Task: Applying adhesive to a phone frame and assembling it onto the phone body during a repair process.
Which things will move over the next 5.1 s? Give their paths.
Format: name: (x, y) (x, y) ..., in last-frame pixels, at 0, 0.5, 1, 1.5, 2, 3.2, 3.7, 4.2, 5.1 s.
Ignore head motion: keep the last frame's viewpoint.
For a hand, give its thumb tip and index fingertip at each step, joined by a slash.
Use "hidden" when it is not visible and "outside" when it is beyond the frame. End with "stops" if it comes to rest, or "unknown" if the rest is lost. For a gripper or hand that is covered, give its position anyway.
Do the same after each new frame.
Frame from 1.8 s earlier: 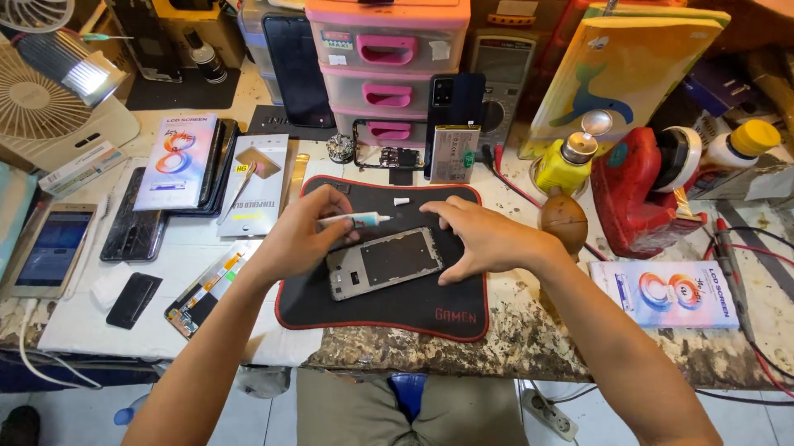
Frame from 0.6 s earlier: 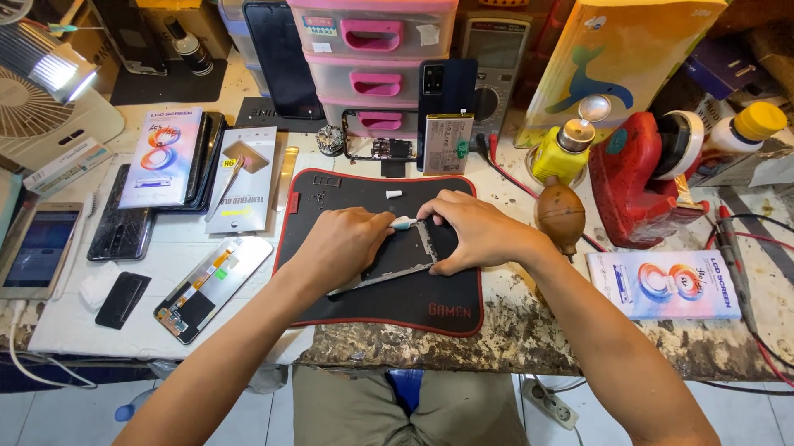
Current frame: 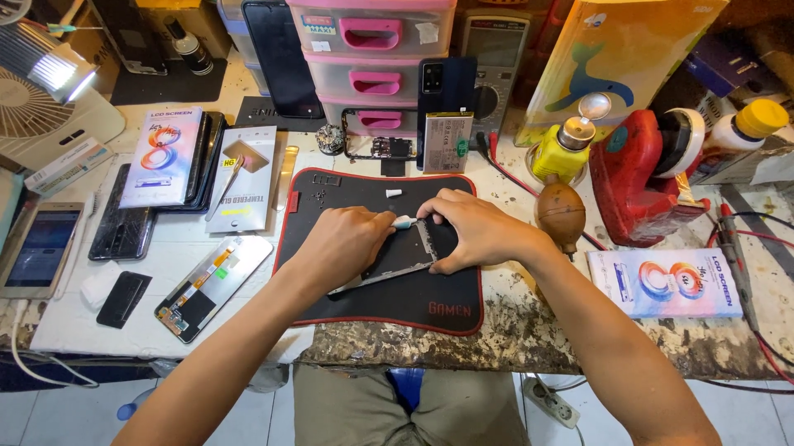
white adhesive tube: (393, 223) (396, 223) (397, 223) (394, 224) (389, 225) (376, 228) (369, 231) (361, 233) (346, 239)
left hand: (387, 228)/(390, 220) (383, 227)/(390, 221) (376, 228)/(385, 221) (373, 228)/(376, 231) (368, 229)/(370, 235) (354, 236)/(354, 243) (348, 241)/(350, 240) (341, 243)/(345, 239) (324, 253)/(327, 249)

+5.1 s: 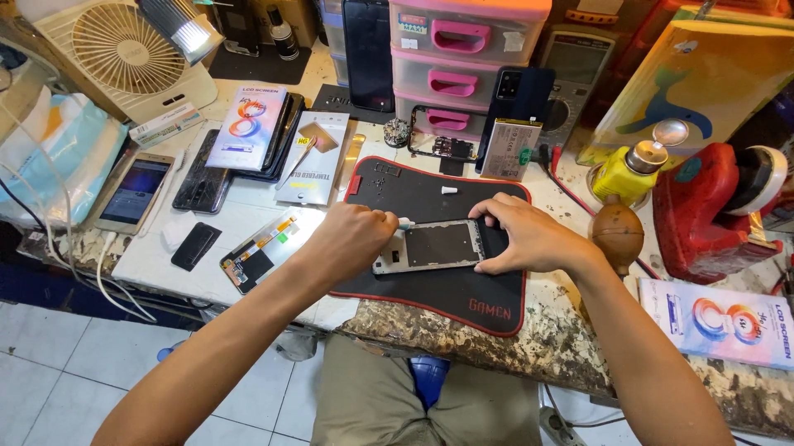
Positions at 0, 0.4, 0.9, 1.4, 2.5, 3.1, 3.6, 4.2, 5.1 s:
white adhesive tube: (401, 224) (395, 224) (387, 226) (382, 226) (370, 225) (362, 222) (316, 198) (303, 182) (353, 178)
gray and black phone frame: (428, 247) (428, 246) (427, 247) (427, 247) (426, 247) (427, 246) (424, 251) (412, 260) (429, 256)
left hand: (379, 234)/(381, 232) (375, 232)/(373, 234) (367, 231)/(362, 237) (357, 231)/(355, 239) (349, 239)/(346, 238) (337, 232)/(338, 235) (315, 198)/(327, 199) (291, 219)/(299, 160) (365, 178)/(361, 181)
right hand: (479, 274)/(474, 219) (480, 273)/(475, 218) (481, 273)/(475, 219) (480, 273)/(475, 219) (480, 271)/(475, 219) (482, 272)/(475, 219) (474, 295)/(479, 232) (427, 307)/(422, 213) (431, 247)/(431, 181)

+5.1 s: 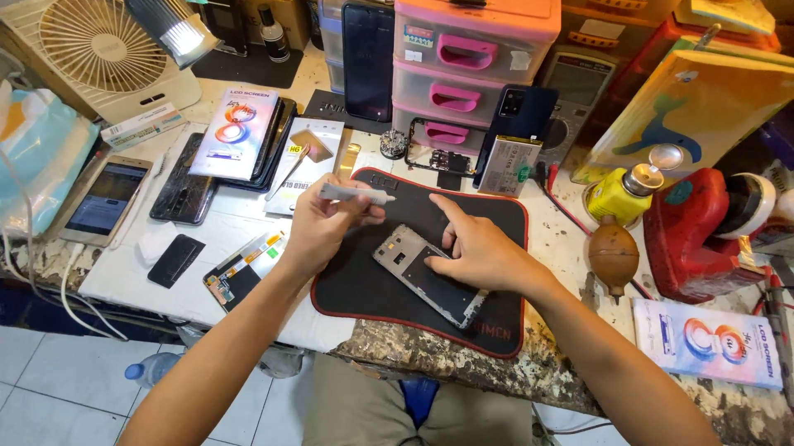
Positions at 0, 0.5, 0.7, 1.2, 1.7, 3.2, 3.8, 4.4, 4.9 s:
white adhesive tube: (355, 195) (368, 210) (371, 210) (374, 212) (376, 212) (374, 211) stops
left hand: (367, 195)/(363, 197) (386, 212)/(382, 210) (388, 211)/(380, 210) (393, 214)/(379, 220) (395, 215)/(380, 219) (393, 213)/(374, 221) (390, 211)/(373, 219) (390, 209)/(370, 218) (385, 205)/(370, 215)

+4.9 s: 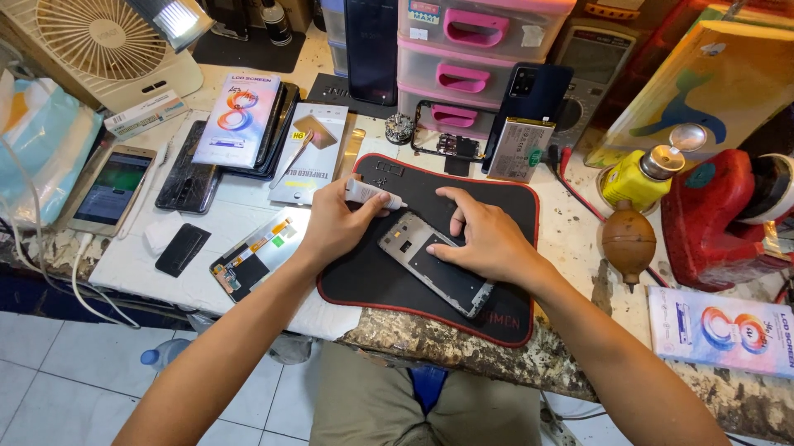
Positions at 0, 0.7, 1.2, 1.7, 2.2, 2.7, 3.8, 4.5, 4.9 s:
white adhesive tube: (373, 196) (267, 132) (307, 156) (373, 195) stops
left hand: (390, 191)/(374, 201) (249, 133)/(271, 132) (312, 147)/(317, 148) (395, 196)/(382, 197) (397, 198)/(385, 200) (396, 199)/(380, 201) (390, 194)/(377, 202) stops
right hand: (440, 252)/(440, 192) (446, 231)/(445, 193) (447, 231)/(443, 194) (438, 241)/(442, 193) stops

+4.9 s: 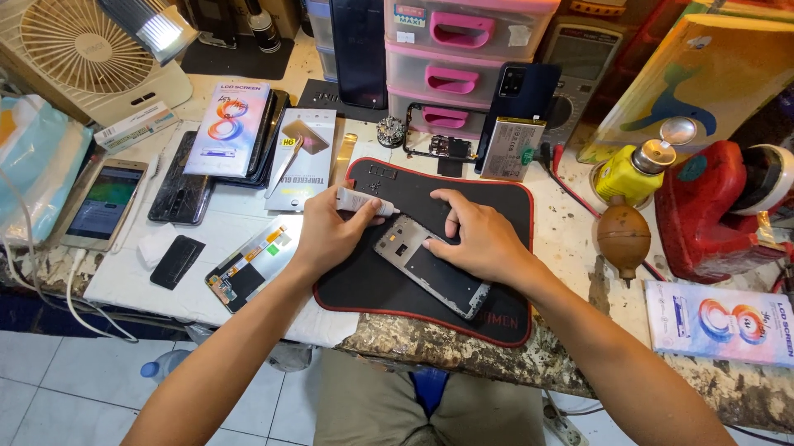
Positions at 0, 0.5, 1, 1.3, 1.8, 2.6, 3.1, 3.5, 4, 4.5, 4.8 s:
white adhesive tube: (365, 203) (365, 204) (320, 174) (286, 155) (303, 165) (315, 173) (267, 166) (291, 171) (269, 158) stops
gray and black phone frame: (432, 266) (431, 267) (434, 267) (426, 265) (418, 268) (428, 260) (411, 260) (428, 251) (461, 243) stops
left hand: (381, 199)/(367, 211) (381, 200)/(367, 208) (326, 164)/(324, 172) (272, 149)/(294, 149) (292, 158)/(308, 157) (304, 160)/(318, 168) (250, 162)/(274, 155) (282, 164)/(296, 158) (263, 150)/(278, 154) (254, 151)/(275, 154) (255, 153)/(275, 154)
right hand: (434, 244)/(433, 195) (435, 245)/(434, 195) (445, 223)/(442, 192) (416, 300)/(409, 214) (453, 289)/(374, 254) (483, 243)/(481, 175) (374, 230)/(406, 163) (399, 265)/(378, 167) (441, 261)/(445, 202) (436, 260)/(425, 209) (438, 251)/(421, 215)

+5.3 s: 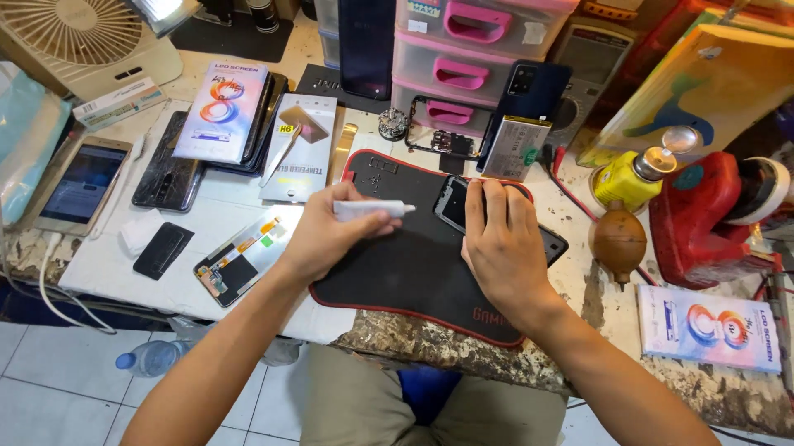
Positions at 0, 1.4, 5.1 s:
white adhesive tube: (370, 211) (407, 224) (401, 222)
left hand: (388, 216)/(369, 216) (420, 226)/(407, 230) (413, 222)/(405, 228)
right hand: (477, 221)/(474, 183) (481, 224)/(467, 181) (495, 211)/(482, 172)

